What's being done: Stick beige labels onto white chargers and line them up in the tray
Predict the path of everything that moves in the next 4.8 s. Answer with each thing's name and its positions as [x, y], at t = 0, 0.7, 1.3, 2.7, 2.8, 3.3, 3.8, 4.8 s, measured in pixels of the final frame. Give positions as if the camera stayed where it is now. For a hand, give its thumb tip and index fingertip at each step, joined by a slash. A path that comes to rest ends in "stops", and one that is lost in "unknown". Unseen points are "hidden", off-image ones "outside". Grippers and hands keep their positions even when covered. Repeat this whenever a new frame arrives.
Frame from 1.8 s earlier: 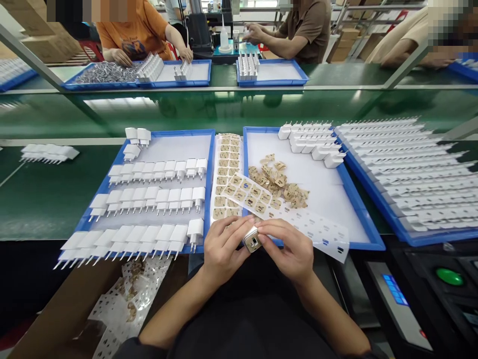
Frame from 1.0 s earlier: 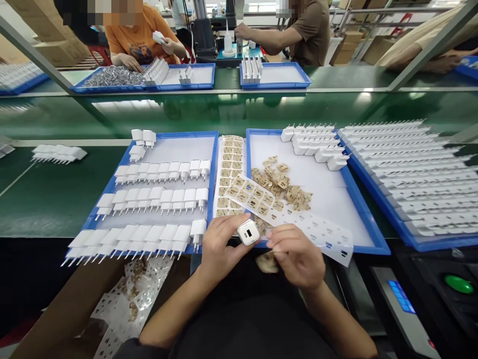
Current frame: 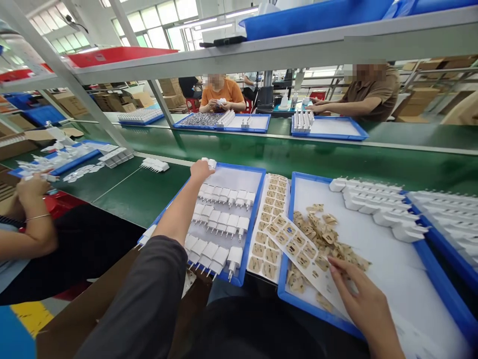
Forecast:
white charger: [211, 166] [208, 177] stops
beige label: hidden hidden hidden hidden hidden hidden [333, 263] [344, 283]
partly used strip of beige labels: [332, 282] [332, 282] [339, 291] [341, 294] [339, 292] [336, 290] [339, 293] [347, 288]
left hand: [216, 171]/[208, 169] [248, 187]/[245, 184] [311, 268]/[316, 253] [327, 272]/[329, 271] [331, 275]/[331, 276] [327, 269]/[321, 267] [323, 256]/[318, 256] [340, 192]/[340, 174]
right hand: [332, 270]/[328, 260] [325, 282]/[315, 271] [333, 275]/[325, 263] [343, 274]/[338, 273] [344, 274]/[337, 273] [344, 281]/[336, 266] [348, 277]/[337, 269] [356, 288]/[349, 286]

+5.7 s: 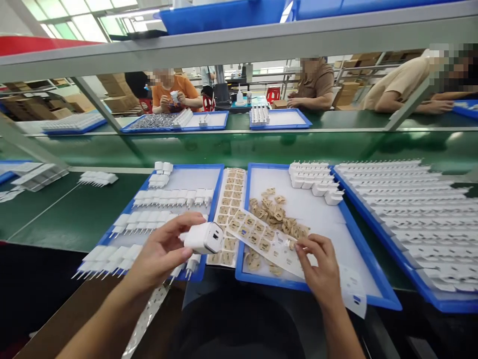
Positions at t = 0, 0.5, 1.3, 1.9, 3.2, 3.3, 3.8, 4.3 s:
white charger: [203, 238] [234, 245] [229, 258] [231, 258] [227, 261] stops
beige label: [294, 244] [231, 282] [262, 254] [233, 260] [231, 264] [230, 264] [230, 271] [228, 266]
left hand: [197, 247]/[204, 223] [231, 260]/[229, 233] [234, 269]/[226, 251] [236, 268]/[229, 252] [232, 271]/[222, 258] [232, 271]/[220, 259] [232, 270]/[223, 277] [231, 272]/[219, 261]
right hand: [300, 246]/[297, 245] [248, 275]/[246, 278] [265, 251]/[266, 250] [242, 254]/[243, 253] [244, 247]/[244, 247] [243, 249]/[242, 248] [234, 256]/[235, 256] [238, 256]/[235, 254]

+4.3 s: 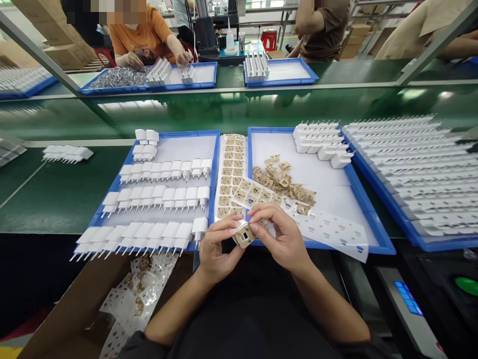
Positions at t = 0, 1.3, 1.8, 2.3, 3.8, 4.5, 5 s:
white charger: [243, 234] [155, 139] [160, 145] [164, 150] stops
beige label: [243, 236] [299, 191] hidden hidden hidden hidden hidden
left hand: [245, 240]/[235, 232] [169, 148]/[155, 130] [168, 149]/[155, 138] [175, 147]/[161, 149] [266, 207]/[267, 202] [277, 208]/[272, 208] [276, 201]/[275, 202]
right hand: [254, 225]/[251, 225] [302, 196]/[299, 192] [300, 197]/[296, 195] [297, 199]/[292, 198] [289, 210]/[287, 213] [286, 211]/[279, 199] [291, 205]/[281, 199]

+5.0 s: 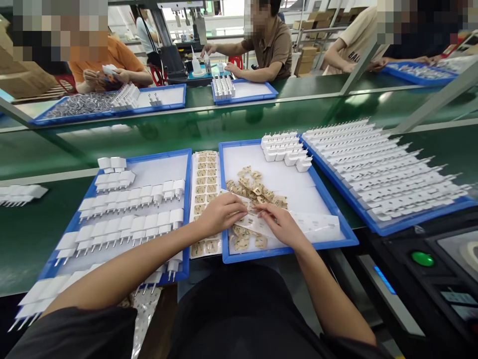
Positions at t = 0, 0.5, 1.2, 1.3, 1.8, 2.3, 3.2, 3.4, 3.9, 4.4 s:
white charger: [266, 144] [266, 144] [269, 142] [271, 142] [239, 197] [213, 246] [211, 251] stops
beige label: [254, 209] [254, 219] [267, 216] [267, 217] [269, 218] [218, 286] [215, 252] stops
left hand: [246, 212]/[246, 213] [249, 222]/[249, 223] [274, 158]/[273, 147] [276, 158]/[276, 150] [236, 194]/[231, 181] [214, 262]/[202, 244] [214, 255]/[207, 241] stops
right hand: [262, 214]/[252, 209] [258, 218]/[256, 219] [277, 214]/[273, 217] [277, 214]/[273, 218] [279, 216]/[275, 219] [228, 273]/[226, 277] [222, 242]/[221, 243] stops

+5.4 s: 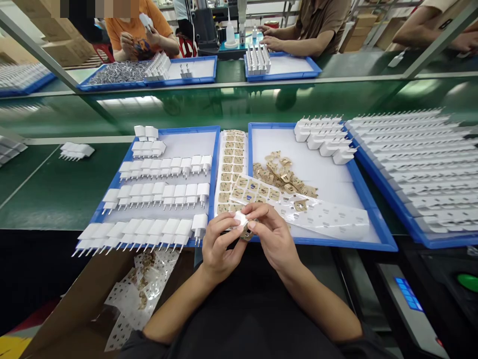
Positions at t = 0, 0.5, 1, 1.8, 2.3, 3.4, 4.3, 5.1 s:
white charger: [243, 224] [244, 228] [233, 221] [164, 126] [164, 131] [163, 147] stops
beige label: [246, 233] [245, 231] [293, 189] hidden hidden hidden hidden hidden
partly used strip of beige labels: [296, 205] [296, 205] [296, 205] [296, 205] [296, 205] [296, 210] [295, 196] [295, 196]
left hand: [244, 230]/[243, 232] [244, 235]/[238, 226] [233, 228]/[225, 212] [166, 122]/[159, 118] [166, 126]/[156, 121] [267, 193]/[270, 188] [276, 187]/[278, 182] [307, 140]/[312, 127]
right hand: [249, 222]/[250, 222] [251, 220]/[248, 216] [294, 192]/[294, 188] [292, 187]/[289, 186] [291, 187]/[287, 186] [277, 202]/[276, 187] [295, 189]/[289, 190] [306, 190]/[301, 190]

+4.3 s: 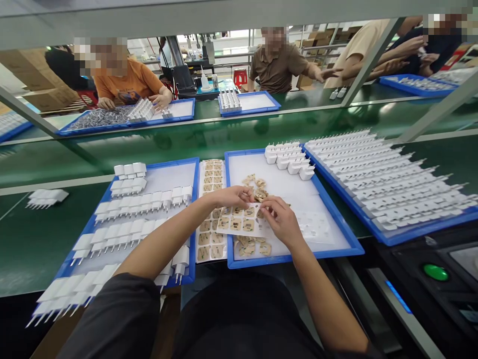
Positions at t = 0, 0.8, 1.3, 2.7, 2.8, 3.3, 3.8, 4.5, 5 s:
white charger: [270, 158] [274, 154] [245, 139] [208, 256] [208, 257] [209, 257] [206, 257] [206, 259] [173, 224]
beige label: [258, 206] [263, 207] [263, 209] [211, 264] [210, 258] [207, 259] [204, 259] [205, 261] hidden
left hand: [250, 208]/[252, 203] [274, 162]/[276, 151] [247, 145]/[247, 122] [208, 266]/[201, 247] [210, 266]/[200, 249] [211, 266]/[201, 250] [208, 263]/[199, 253] [209, 265]/[198, 256] [173, 230]/[163, 213]
right hand: [265, 208]/[260, 209] [273, 208]/[269, 209] [270, 209]/[268, 207] [218, 252]/[217, 253] [218, 247]/[217, 248] [215, 248]/[214, 248] [212, 248]/[211, 242] [211, 251]/[208, 249] [265, 201]/[266, 192]

